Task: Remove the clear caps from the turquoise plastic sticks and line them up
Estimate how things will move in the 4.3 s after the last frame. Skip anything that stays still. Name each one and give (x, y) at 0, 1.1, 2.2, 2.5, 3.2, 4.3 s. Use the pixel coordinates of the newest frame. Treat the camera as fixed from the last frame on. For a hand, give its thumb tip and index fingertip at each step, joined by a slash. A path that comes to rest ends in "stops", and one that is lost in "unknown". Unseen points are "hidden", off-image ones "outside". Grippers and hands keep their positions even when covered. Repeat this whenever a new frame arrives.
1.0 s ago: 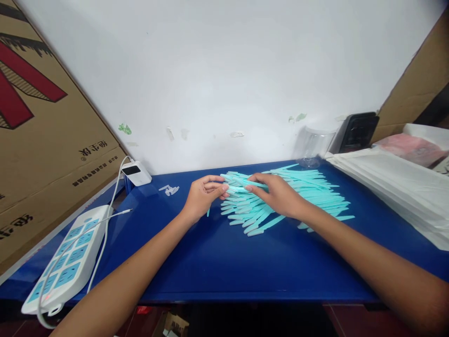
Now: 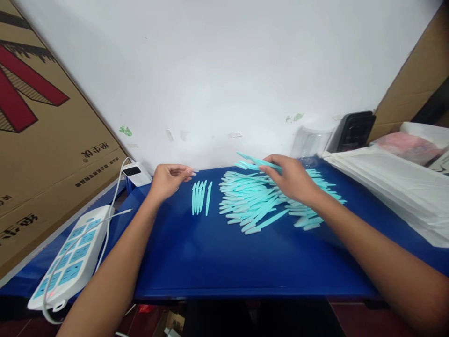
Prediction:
turquoise plastic stick: (255, 161) (230, 176) (190, 194) (190, 197) (187, 197) hidden
small bunch of turquoise sticks: (255, 165) (240, 174) (255, 168) (255, 169) (253, 169) (237, 190)
left hand: (196, 171)/(194, 172) (237, 186)/(239, 187) (194, 190)/(182, 195) (194, 192)/(179, 197) (197, 193)/(179, 197) (222, 180)/(219, 187)
right hand: (259, 166)/(262, 171) (241, 177)/(243, 185) (251, 170)/(254, 177) (249, 171)/(253, 178) (249, 172)/(253, 179) (238, 193)/(245, 203)

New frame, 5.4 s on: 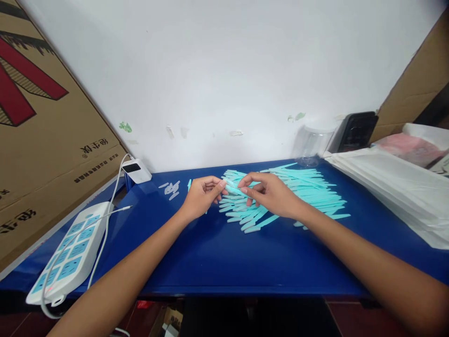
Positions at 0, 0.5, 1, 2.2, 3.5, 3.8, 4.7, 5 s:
small bunch of turquoise sticks: (234, 188) (235, 191) (233, 194) (242, 182) (183, 192) (180, 194) (186, 196) (190, 196)
left hand: (229, 183)/(227, 189) (231, 186)/(230, 186) (228, 187)/(227, 188) (227, 182)/(226, 184) (190, 186)/(181, 185) (188, 190)/(179, 185) (199, 192)/(189, 185) (202, 190)/(191, 185)
right hand: (240, 189)/(241, 192) (239, 192)/(239, 188) (237, 201)/(241, 206) (239, 185)/(242, 192) (239, 187)/(241, 193) (238, 188)/(241, 195) stops

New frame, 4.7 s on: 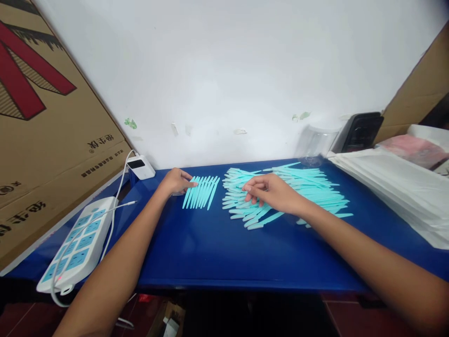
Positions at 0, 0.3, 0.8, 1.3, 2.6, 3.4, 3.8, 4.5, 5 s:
row of turquoise sticks: (206, 192) (209, 192) (211, 193) (211, 193) (215, 190) (215, 190) (216, 190) (215, 194) (215, 194)
left hand: (202, 189)/(193, 182) (205, 187)/(194, 181) (201, 180)/(194, 180) (197, 182)/(193, 181) (224, 187)/(219, 172) (223, 182)/(224, 174) (224, 183)/(225, 176) (226, 185)/(227, 178) (229, 187)/(233, 179)
right hand: (242, 187)/(245, 195) (243, 188)/(245, 195) (241, 189)/(245, 195) (243, 188)/(246, 194) (245, 186)/(247, 194) (258, 184)/(255, 184) (259, 181)/(259, 185) (258, 184)/(262, 187) (253, 184)/(259, 188)

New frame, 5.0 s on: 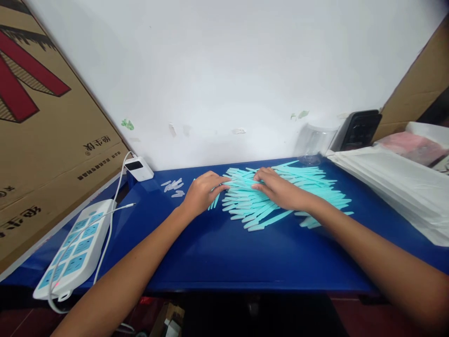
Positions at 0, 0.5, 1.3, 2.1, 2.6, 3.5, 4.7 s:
left hand: (229, 188)/(233, 180) (231, 189)/(234, 188) (236, 195)/(239, 195) (237, 194)/(239, 196) (236, 192)/(238, 191) (231, 189)/(235, 188) (235, 192)/(237, 193)
right hand: (253, 185)/(259, 189) (247, 186)/(254, 187) (252, 180)/(248, 182) (250, 186)/(248, 190) (252, 183)/(246, 186) (250, 186)/(250, 193) (252, 180)/(253, 185)

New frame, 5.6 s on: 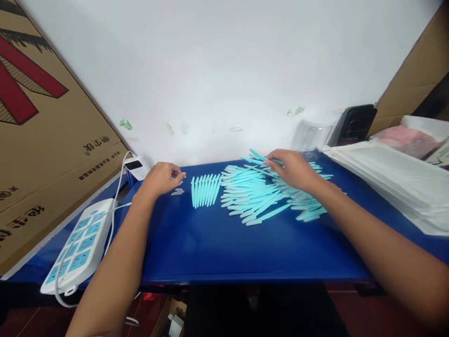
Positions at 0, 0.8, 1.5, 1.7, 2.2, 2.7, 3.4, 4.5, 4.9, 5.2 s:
small pile of clear caps: (177, 191) (176, 187) (176, 184) (177, 186) (172, 186) (165, 186) stops
pair of turquoise sticks: (258, 161) (254, 162) (254, 162) (254, 161) (253, 161) (232, 168) (233, 176) (235, 182) (234, 184) (234, 186)
turquoise plastic stick: (261, 157) (257, 160) (257, 158) (257, 158) (257, 158) (242, 161) (235, 174) stops
left hand: (186, 175)/(182, 178) (180, 180)/(174, 183) (180, 175)/(177, 166) (181, 172)/(177, 168) (179, 173)/(176, 166) (238, 178)/(243, 182) (236, 176)/(237, 185) (238, 178)/(240, 182) (237, 178)/(240, 182) (241, 182)/(244, 181)
right hand: (266, 161)/(266, 165) (261, 164)/(262, 168) (261, 163)/(262, 167) (261, 163)/(262, 167) (261, 163)/(261, 167) (241, 175)/(243, 179) (233, 185)/(237, 190) (235, 180)/(241, 183) (233, 184)/(241, 187) (235, 184)/(239, 186)

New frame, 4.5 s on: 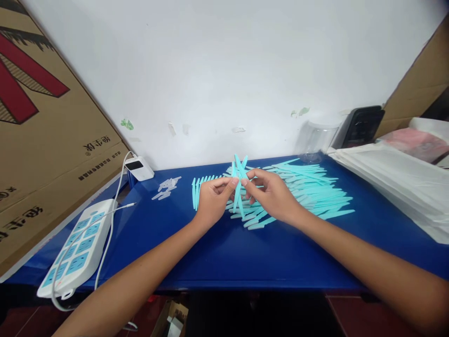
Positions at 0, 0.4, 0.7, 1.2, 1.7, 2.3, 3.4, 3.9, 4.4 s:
pair of turquoise sticks: (238, 184) (237, 187) (236, 189) (240, 191) (240, 191) (183, 189) (183, 190) (185, 191) (190, 193)
turquoise plastic stick: (242, 173) (239, 175) (239, 175) (242, 171) (243, 170) (253, 164) stops
left hand: (241, 180)/(243, 185) (240, 181)/(243, 184) (244, 184)/(247, 184) (249, 193)/(250, 180) (247, 190)/(246, 183) (193, 192)/(183, 184) (193, 189)/(178, 191) (191, 191)/(178, 191) (192, 187)/(183, 190)
right hand: (238, 183)/(245, 186) (236, 187)/(244, 190) (238, 186)/(242, 189) (241, 180)/(244, 183) (243, 178)/(247, 181) (251, 170)/(256, 176) stops

